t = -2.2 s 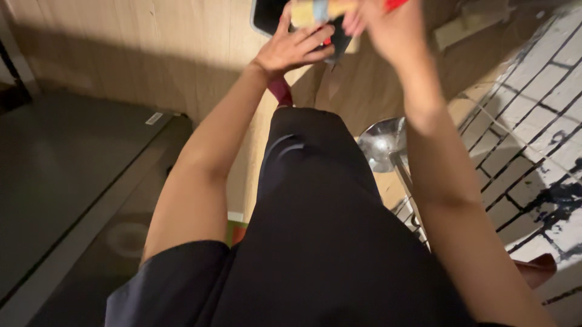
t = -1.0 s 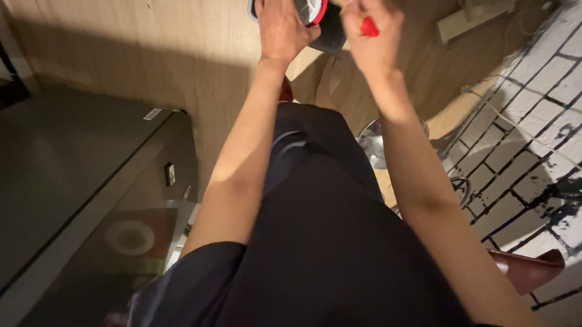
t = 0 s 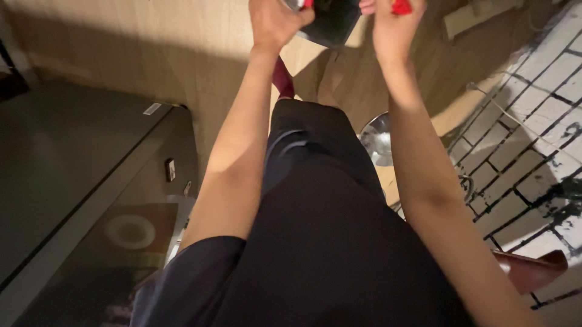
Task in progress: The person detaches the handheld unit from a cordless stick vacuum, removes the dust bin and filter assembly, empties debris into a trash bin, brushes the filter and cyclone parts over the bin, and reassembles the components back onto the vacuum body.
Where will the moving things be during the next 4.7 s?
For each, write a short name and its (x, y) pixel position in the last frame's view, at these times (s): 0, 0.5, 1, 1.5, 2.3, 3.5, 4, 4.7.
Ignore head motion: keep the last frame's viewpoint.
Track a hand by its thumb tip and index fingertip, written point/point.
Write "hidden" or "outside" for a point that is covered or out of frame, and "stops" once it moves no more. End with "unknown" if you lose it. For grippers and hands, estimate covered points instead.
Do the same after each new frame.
red cyclone filter assembly: (302, 5) (288, 17) (284, 16) (280, 15) (281, 24) (263, 7) outside outside
wooden paintbrush with red tip: (397, 5) (349, 16) (347, 22) (321, 20) (354, 16) hidden outside outside
left hand: (309, 11)/(289, 1) outside unknown
right hand: outside (358, 4)/(349, 8) (346, 21)/(338, 18) (334, 12)/(331, 16) (379, 5)/(367, 10) unknown

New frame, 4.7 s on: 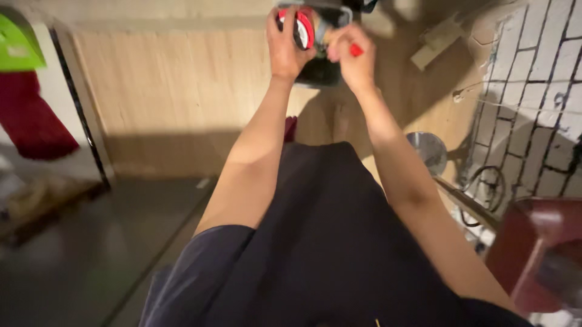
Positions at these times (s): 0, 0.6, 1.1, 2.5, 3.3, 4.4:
red cyclone filter assembly: (298, 27) (465, 95) outside (568, 267) hidden outside
wooden paintbrush with red tip: (333, 38) (506, 131) outside outside outside (446, 120)
clear plastic vacuum dust cup: hidden (563, 269) (563, 269) (550, 304) outside (338, 65)
left hand: (311, 47)/(292, 5) (421, 60)/(427, 62) (551, 191)/(557, 182) (549, 209)/(537, 212) (552, 201)/outside (342, 92)/(310, 37)
right hand: (339, 37)/(332, 43) (517, 156)/(511, 137) outside (532, 299)/(539, 302) outside (480, 123)/(460, 103)

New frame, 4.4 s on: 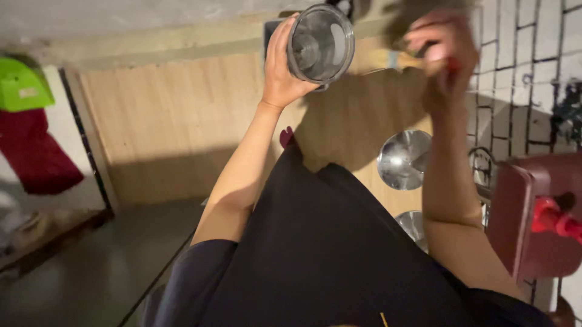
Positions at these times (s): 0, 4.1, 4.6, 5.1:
wooden paintbrush with red tip: (414, 62) (309, 65) (332, 38) (281, 58)
clear plastic vacuum dust cup: (319, 45) hidden hidden (272, 76)
right hand: (440, 52)/(423, 49) (311, 61)/(308, 59) (326, 40)/(326, 39) (301, 60)/(290, 57)

